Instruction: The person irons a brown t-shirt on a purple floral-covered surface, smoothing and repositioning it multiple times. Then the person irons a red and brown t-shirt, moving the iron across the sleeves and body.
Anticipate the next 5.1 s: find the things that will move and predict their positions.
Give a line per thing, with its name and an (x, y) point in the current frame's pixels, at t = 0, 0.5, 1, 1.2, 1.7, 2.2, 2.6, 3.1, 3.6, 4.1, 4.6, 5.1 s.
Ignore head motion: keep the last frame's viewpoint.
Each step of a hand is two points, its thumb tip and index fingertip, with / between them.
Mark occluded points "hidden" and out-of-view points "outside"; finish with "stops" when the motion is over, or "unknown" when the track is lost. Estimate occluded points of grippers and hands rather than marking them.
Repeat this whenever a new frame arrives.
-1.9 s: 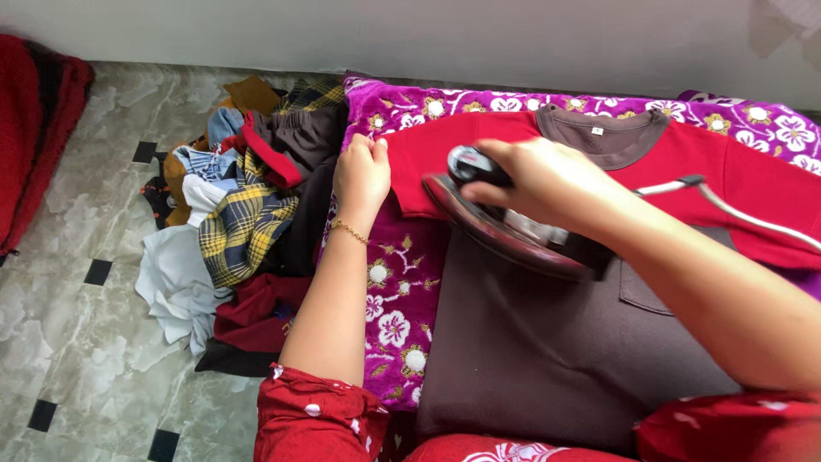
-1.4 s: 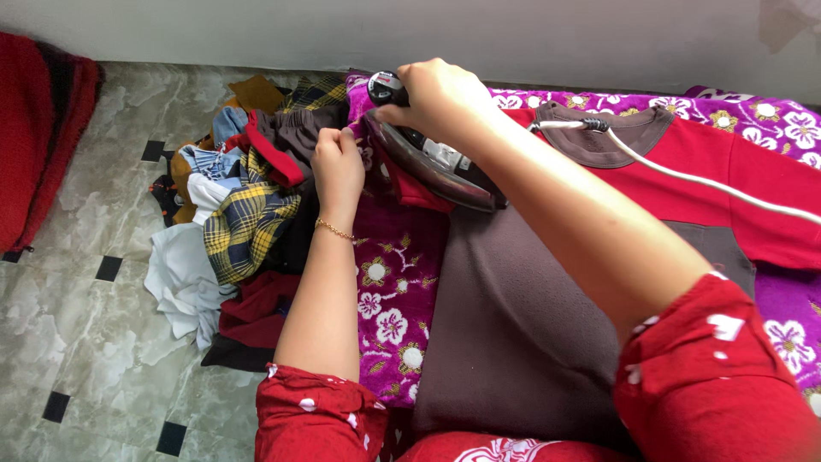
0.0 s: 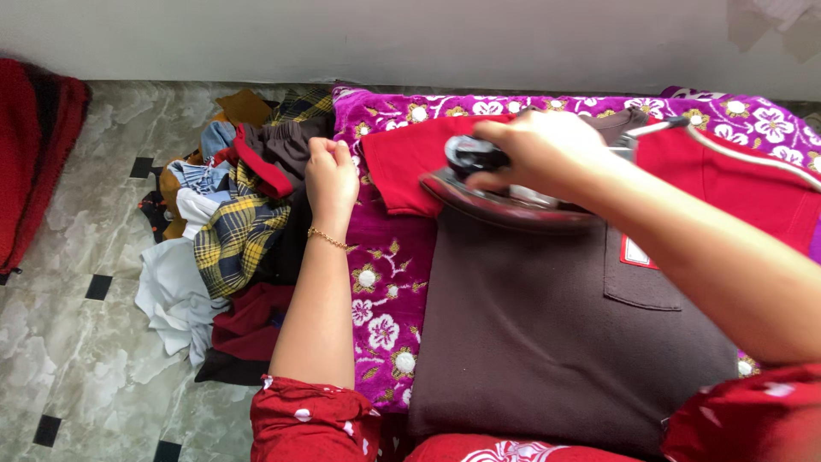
black and silver corded iron: (516, 186) (466, 170) (561, 218) (538, 149) (648, 295) (592, 198) (591, 316) (537, 243) (508, 251) (556, 351) (499, 305) (724, 389)
left hand: (341, 141)/(336, 151) (345, 145)/(339, 156) (368, 152)/(351, 166) (375, 153)/(354, 168) (383, 158)/(356, 166) (380, 153)/(349, 150) (417, 284)/(393, 283) (409, 314)/(389, 300) (398, 343)/(372, 317) (400, 346)/(374, 315) (365, 290)/(336, 282) (501, 294)/(470, 238)
right hand: (473, 190)/(477, 135) (414, 159)/(439, 122) (521, 209)/(554, 174) (487, 120)/(522, 93) (599, 301)/(618, 244) (542, 182)/(577, 143) (540, 331)/(559, 276) (475, 239)/(509, 200) (448, 251)/(483, 222) (493, 390)/(515, 335) (437, 332)/(460, 293) (663, 409)/(693, 340)

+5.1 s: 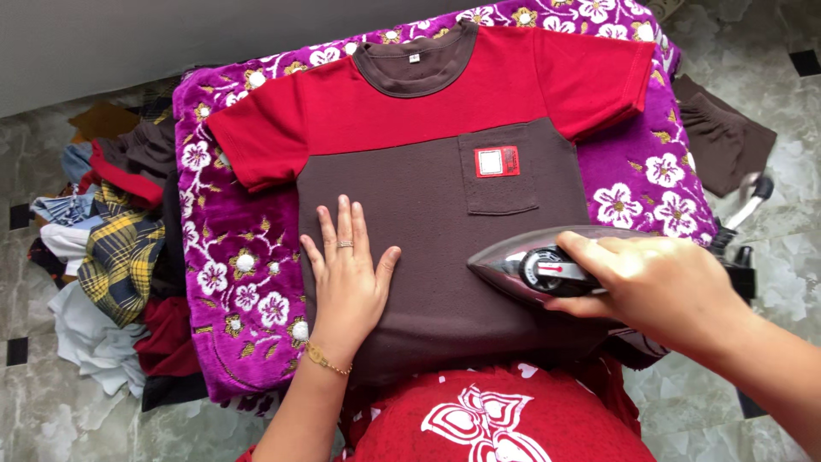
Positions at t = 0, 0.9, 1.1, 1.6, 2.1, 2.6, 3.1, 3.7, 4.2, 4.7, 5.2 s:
black and silver corded iron: (593, 272) (539, 241) (493, 186) (482, 172) (468, 171) (433, 140) (531, 153) (541, 213) (509, 86) (591, 268) (502, 137)
right hand: (550, 307)/(561, 236) (493, 262)/(516, 198) (449, 194)/(484, 150) (429, 165)/(468, 120) (451, 151)/(442, 109) (397, 111)/(393, 68) (527, 104)/(533, 66) (544, 180)/(565, 129) (502, 9)/(519, 3) (588, 251)/(606, 197) (482, 95)/(491, 46)

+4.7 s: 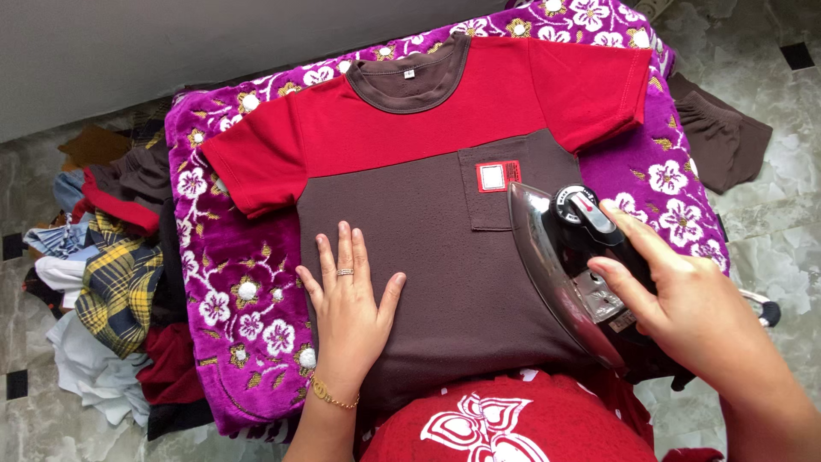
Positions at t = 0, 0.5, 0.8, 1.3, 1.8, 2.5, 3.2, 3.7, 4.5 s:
black and silver corded iron: (593, 276) (498, 149) (565, 264) (440, 291) (578, 275) (402, 306) (470, 190) (481, 262) (445, 261)
left hand: (402, 276)/(353, 232) (400, 272)/(351, 229) (380, 275)/(339, 230) (285, 281)/(301, 236) (278, 289)/(301, 239) (239, 285)/(299, 237) (356, 291)/(307, 252) (344, 343)/(321, 343) (336, 355)/(322, 360)
right hand: (589, 260)/(604, 204) (476, 109)/(483, 60) (575, 273)/(547, 210) (422, 323)/(378, 280) (610, 303)/(553, 254) (373, 353)/(336, 306) (442, 192)/(438, 146) (471, 285)/(450, 233) (425, 286)/(407, 232)

